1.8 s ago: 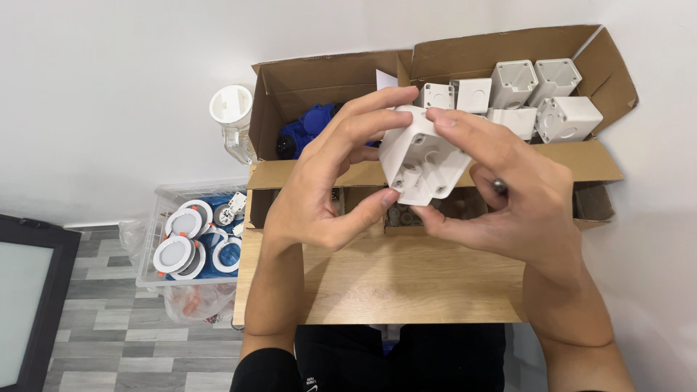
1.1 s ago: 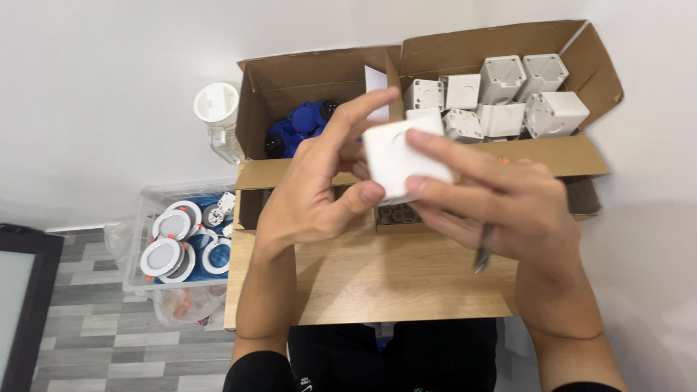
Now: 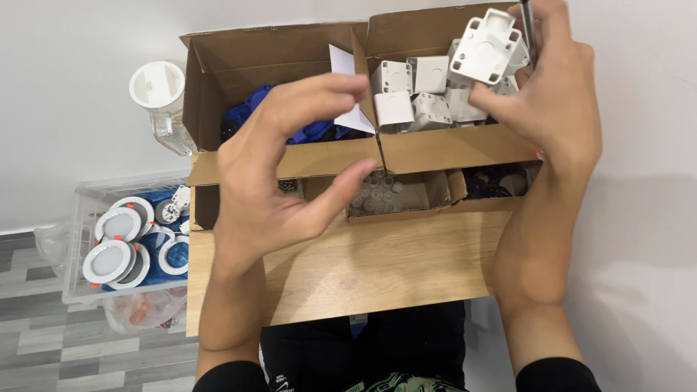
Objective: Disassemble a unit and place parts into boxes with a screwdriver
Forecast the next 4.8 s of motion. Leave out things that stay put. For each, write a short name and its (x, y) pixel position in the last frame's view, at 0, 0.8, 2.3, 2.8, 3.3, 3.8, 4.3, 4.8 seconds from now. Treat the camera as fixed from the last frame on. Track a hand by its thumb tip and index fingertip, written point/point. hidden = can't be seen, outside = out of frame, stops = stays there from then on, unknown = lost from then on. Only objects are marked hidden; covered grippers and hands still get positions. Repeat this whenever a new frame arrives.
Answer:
white plastic socket housing: (486, 49) (457, 110) stops
orange-handled screwdriver: (530, 44) (535, 99) (396, 245) (369, 259) stops
left hand: (378, 155)/(350, 108) (367, 211)/(359, 189) unknown
right hand: (476, 90)/(509, 28) (524, 55)/(501, 80) (346, 250)/(342, 257) (194, 345)/(184, 321) (317, 332)/(309, 328) (311, 328)/(308, 328) (299, 332)/(299, 325) (303, 332)/(298, 322)

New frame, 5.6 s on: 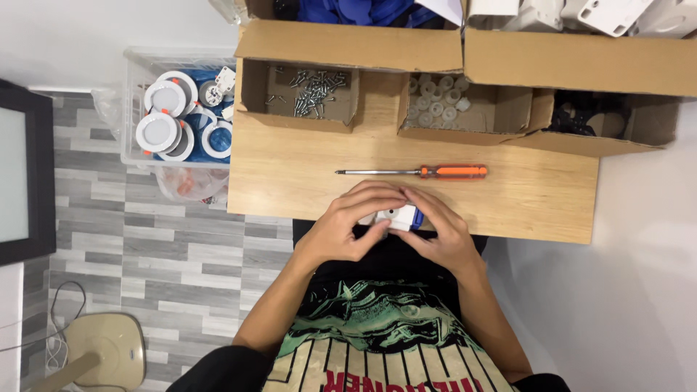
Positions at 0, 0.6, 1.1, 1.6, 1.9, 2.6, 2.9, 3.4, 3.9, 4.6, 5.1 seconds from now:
orange-handled screwdriver: (420, 172) (420, 172) (420, 172) (420, 172) (420, 172) (420, 172) (420, 172) (420, 172) (420, 172) (454, 186) (514, 235)
white socket unit with blue cover: (396, 217) (398, 213) (404, 207) (405, 207) (408, 207) (408, 208) (407, 208) (404, 210) (404, 208) (398, 208) (388, 194)
translucent white cable gland nut: (390, 212) (392, 213) (391, 214) (391, 212) hidden hidden hidden (398, 188) (428, 166) (473, 132) (473, 132)
left hand: (395, 221)/(406, 205) (405, 226)/(400, 194) (407, 218)/(394, 207) (409, 215)/(406, 201) (401, 210)/(418, 211) (402, 211)/(413, 210) (407, 216)/(409, 204) (408, 185)/(407, 189) (449, 128)/(443, 122) (411, 226)/(416, 204) (410, 212)/(404, 191)
right hand: (396, 227)/(406, 192) (394, 225)/(407, 191) (396, 222)/(409, 187) (397, 222)/(410, 187) (397, 222)/(411, 187) (396, 223)/(409, 188) (396, 223)/(409, 188) (397, 224)/(411, 189) (413, 236)/(433, 191) (491, 198)/(501, 186) (577, 237)/(574, 230)

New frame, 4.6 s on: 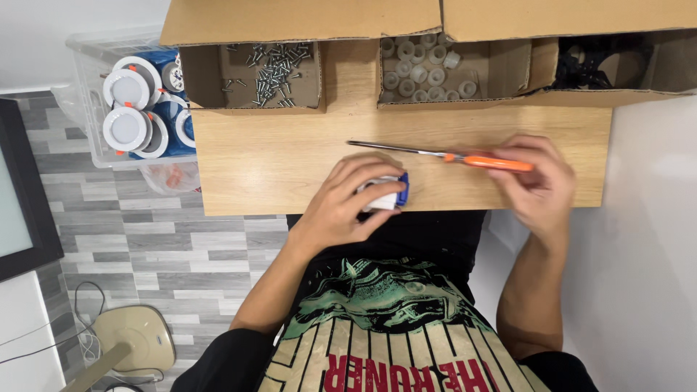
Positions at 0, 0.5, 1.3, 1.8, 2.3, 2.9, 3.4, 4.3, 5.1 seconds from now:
orange-handled screwdriver: (446, 156) (516, 202) (494, 201) stops
white socket unit with blue cover: (383, 191) (371, 176) stops
left hand: (400, 209)/(402, 186) (397, 194)/(388, 172) (395, 194)/(387, 171) (395, 195)/(387, 172) (394, 194)/(386, 172) (395, 194)/(387, 171) (395, 193)/(386, 171) (395, 194)/(387, 172) (381, 195)/(385, 173)
right hand: (489, 166)/(499, 151) (588, 201)/(584, 191) (547, 204)/(547, 196) (532, 219)/(543, 198) (528, 213)/(541, 198) (528, 211)/(535, 201) (531, 200)/(529, 193) (523, 217)/(539, 202) (541, 198)/(529, 193)

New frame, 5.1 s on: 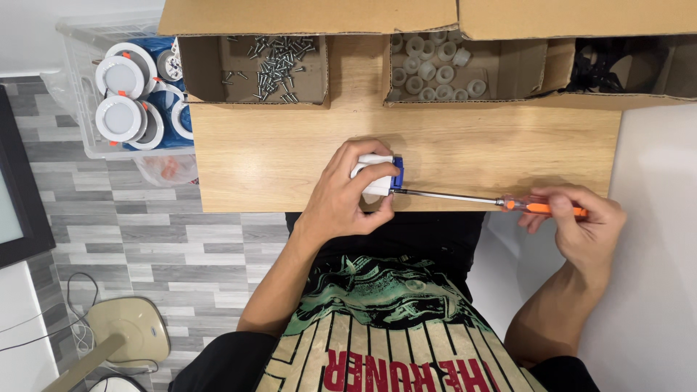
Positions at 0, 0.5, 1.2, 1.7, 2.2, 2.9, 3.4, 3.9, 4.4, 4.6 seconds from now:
orange-handled screwdriver: (501, 203) (505, 205) (507, 208) (507, 207) (505, 207) (508, 206) (521, 211) (533, 203) (540, 193) (540, 192)
left hand: (389, 193)/(395, 171) (388, 192)/(395, 171) (387, 193)/(395, 171) (386, 193)/(395, 171) (388, 193)/(394, 171) (391, 191)/(395, 171) (399, 206)/(393, 197) (284, 88)/(269, 97) (408, 197)/(390, 154) (405, 196)/(390, 156)
right hand: (551, 198)/(539, 192) (533, 224)/(549, 211) (542, 232)/(548, 204) (540, 223)/(553, 214) (539, 218)/(550, 209) (540, 222)/(554, 212) (554, 226)/(571, 219) (573, 224)/(587, 215) (592, 217)/(601, 202) (602, 216)/(602, 195)

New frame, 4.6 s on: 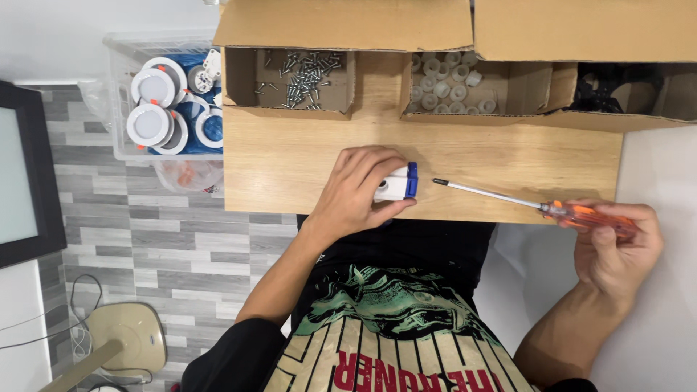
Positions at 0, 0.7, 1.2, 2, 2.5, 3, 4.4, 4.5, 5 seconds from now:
orange-handled screwdriver: (543, 207) (510, 208) (503, 211) (499, 211) (502, 209) (502, 208) (503, 212) stops
left hand: (416, 201)/(402, 164) (407, 191)/(400, 176) stops
right hand: (603, 231)/(602, 212) (566, 223)/(568, 210) (564, 216)/(548, 208) (552, 214)/(538, 198) (535, 225)/(552, 212) (539, 218)/(541, 211) (529, 230)/(541, 217) (528, 238)/(539, 205) (530, 234)/(541, 226)

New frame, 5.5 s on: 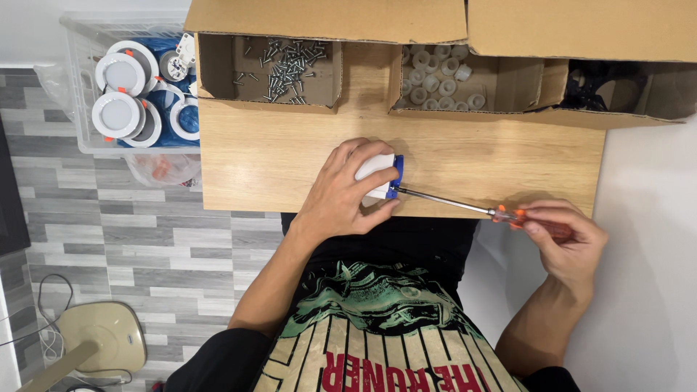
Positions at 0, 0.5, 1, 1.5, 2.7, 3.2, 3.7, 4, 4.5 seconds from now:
orange-handled screwdriver: (491, 212) (491, 211) (492, 206) (505, 207) (525, 235) (520, 224) (523, 226) (516, 231) (491, 214)
white socket unit with blue cover: (379, 176) (379, 176) (379, 175) (380, 175) (389, 190) (387, 182) (379, 185) (377, 190) (374, 197)
left hand: (399, 199)/(395, 175) (389, 190)/(394, 173) (389, 188)/(394, 174) (399, 190)/(396, 178) (338, 131)/(321, 131) (411, 196)/(400, 159) (404, 196)/(396, 178) (403, 213)/(394, 196) (396, 212)/(394, 195)
right hand: (525, 221)/(529, 214) (537, 211)/(527, 204) (537, 211)/(527, 198) (546, 220)/(547, 211) (553, 261)/(563, 248) (566, 255)/(566, 249) (587, 258)/(578, 246) (579, 263)/(568, 250) (554, 237)/(546, 229)

